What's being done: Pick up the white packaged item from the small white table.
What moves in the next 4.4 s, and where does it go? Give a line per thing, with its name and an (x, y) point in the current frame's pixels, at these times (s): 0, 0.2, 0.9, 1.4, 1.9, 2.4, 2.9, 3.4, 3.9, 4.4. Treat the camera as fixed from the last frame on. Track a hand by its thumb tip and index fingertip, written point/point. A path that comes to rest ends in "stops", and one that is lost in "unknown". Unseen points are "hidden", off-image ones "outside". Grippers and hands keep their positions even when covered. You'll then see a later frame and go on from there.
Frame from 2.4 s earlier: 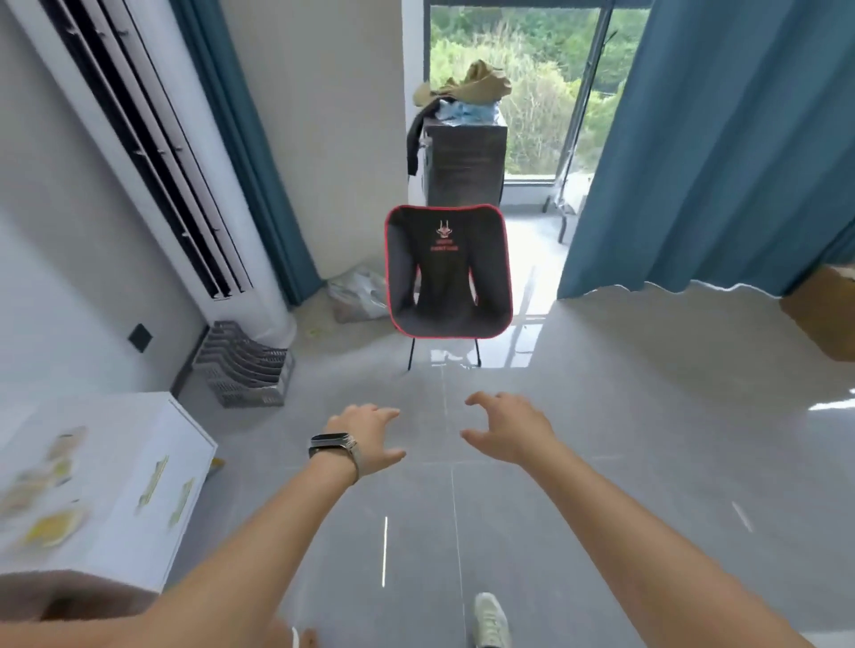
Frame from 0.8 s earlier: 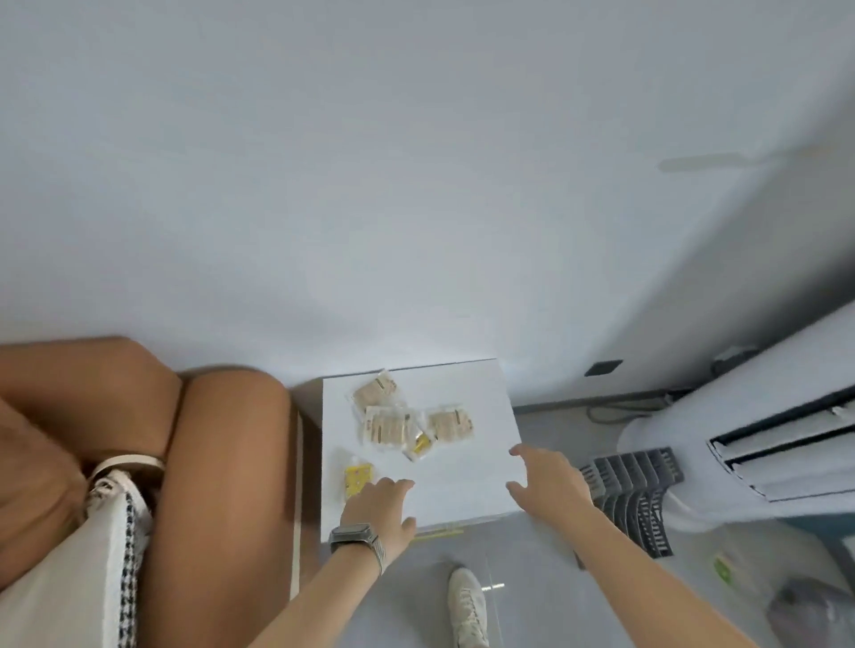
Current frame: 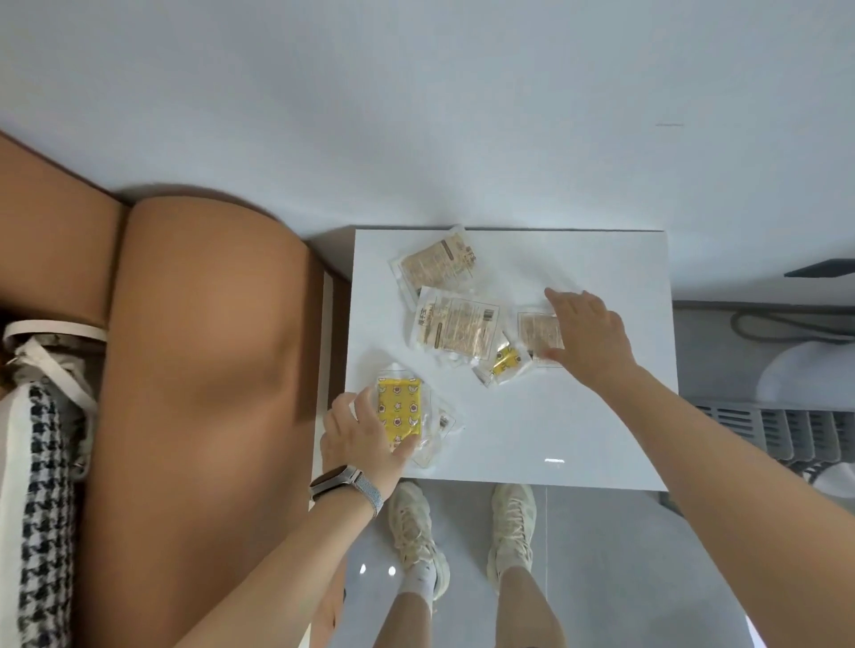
stack of white and yellow sachets: (399, 408) (401, 402) (411, 425) (332, 453) (278, 454) (280, 474) (275, 447) hidden hidden hidden
stack of white printed sachets: (454, 327) (454, 327) (454, 327) (454, 327) (454, 327) (445, 343) (433, 372) hidden hidden hidden
left hand: (414, 430)/(368, 386) (425, 418)/(371, 407) (420, 426)/(384, 380) (336, 445)/(343, 441) (278, 450)/(290, 437) (281, 470)/(295, 457) (274, 443)/(288, 426) unknown
right hand: (538, 347)/(553, 289) (541, 349)/(567, 306) (529, 383)/(522, 395) (394, 413)/(423, 397) (395, 377)/(424, 372) (435, 355)/(454, 322) (420, 381)/(426, 359) unknown

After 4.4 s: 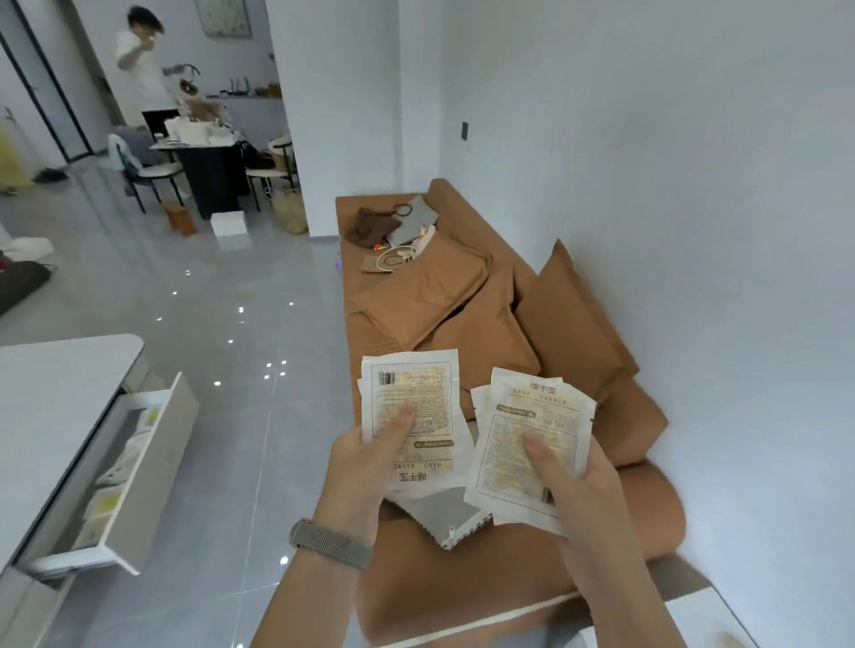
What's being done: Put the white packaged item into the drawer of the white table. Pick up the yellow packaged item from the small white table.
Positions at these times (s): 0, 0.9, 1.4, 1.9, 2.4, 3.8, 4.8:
stack of white and yellow sachets: (414, 421) (74, 344) (13, 298) outside (39, 419) (94, 457) hidden
stack of white printed sachets: (532, 448) (147, 311) (71, 250) outside (79, 369) (110, 437) hidden
left hand: (419, 408)/(426, 406) (71, 336)/(92, 338) (7, 289)/(23, 294) outside (36, 419)/(19, 425) (103, 449)/(89, 457) (245, 278)/(250, 278)
right hand: (524, 436)/(526, 413) (162, 311)/(168, 299) (83, 255)/(85, 251) outside (81, 373)/(91, 367) (116, 424)/(120, 417) (285, 289)/(294, 286)

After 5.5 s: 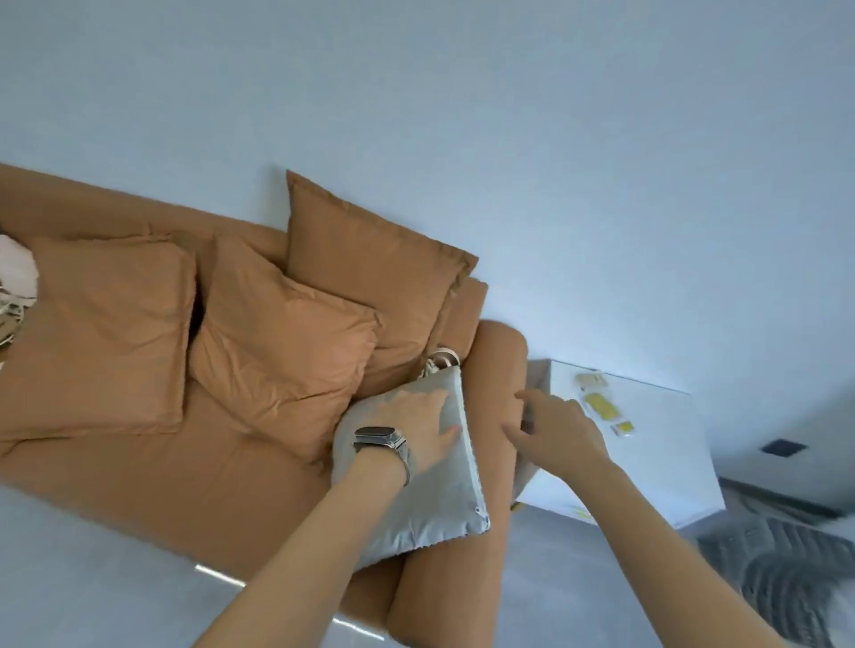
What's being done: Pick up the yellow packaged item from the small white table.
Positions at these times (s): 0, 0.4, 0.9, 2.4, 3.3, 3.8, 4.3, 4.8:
yellow patterned sachet: (601, 405) (601, 405) (601, 405) hidden (619, 409) (606, 400) (621, 381) (593, 383)
yellow patterned sachet: (624, 428) (624, 428) (624, 428) (624, 428) (624, 428) (619, 423) (634, 400) (594, 396)
left hand: (462, 420)/(451, 390) (597, 429)/(588, 405) (738, 423)/(722, 405) (711, 433)/(712, 430) (618, 416)/(615, 412) (608, 399)/(608, 399) (625, 375)/(623, 377) (595, 376)/(595, 376)
right hand: (505, 418)/(513, 390) (674, 464)/(693, 448) (802, 457)/(810, 450) (705, 421)/(704, 413) (661, 425)/(659, 418) (615, 431)/(630, 421) (631, 397)/(636, 406) (594, 396)/(592, 392)

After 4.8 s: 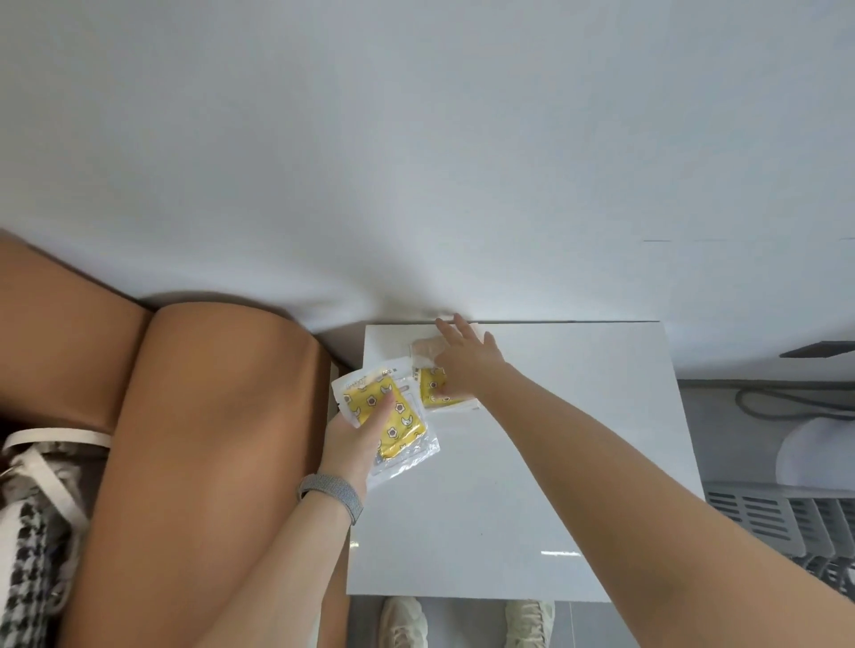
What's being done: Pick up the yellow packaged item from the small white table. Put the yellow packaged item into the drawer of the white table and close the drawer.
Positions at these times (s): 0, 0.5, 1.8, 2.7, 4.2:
yellow patterned sachet: (386, 415) (409, 403) hidden hidden hidden
left hand: (395, 389)/(394, 390) (418, 375)/(413, 372) unknown
right hand: (434, 391)/(439, 369) (442, 392)/(467, 393) unknown

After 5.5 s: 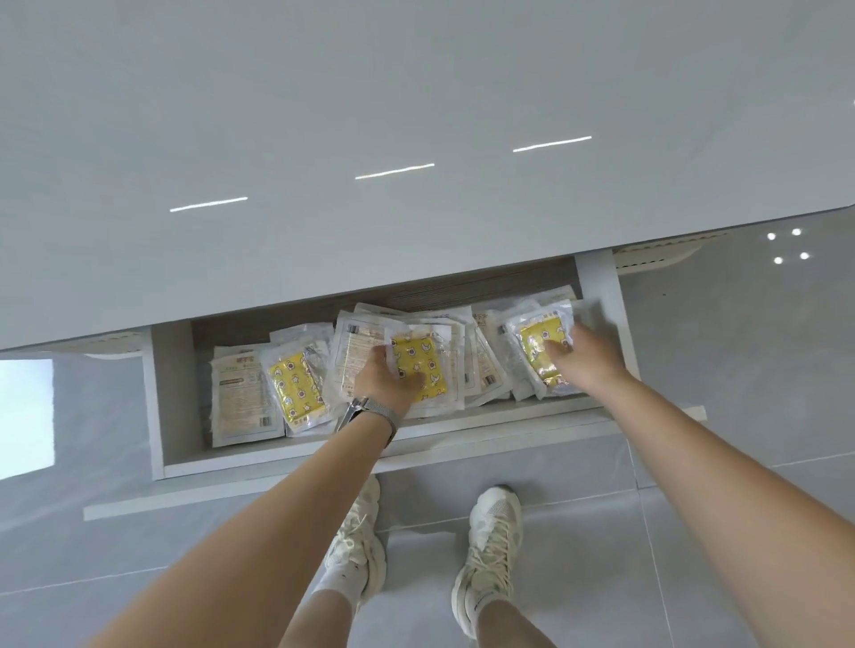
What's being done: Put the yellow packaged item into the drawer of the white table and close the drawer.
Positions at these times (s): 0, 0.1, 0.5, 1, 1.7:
white coffee table drawer: (394, 401) (394, 401) (394, 401) (407, 393) (400, 320)
left hand: (420, 370)/(384, 347) (418, 370)/(382, 349) (306, 379)/(260, 366) (196, 481)/(251, 459) (182, 379)/(241, 368)
right hand: (545, 336)/(564, 337) (555, 335)/(573, 334) (591, 366)/(623, 338) (553, 408)/(507, 390) (519, 317)/(483, 315)

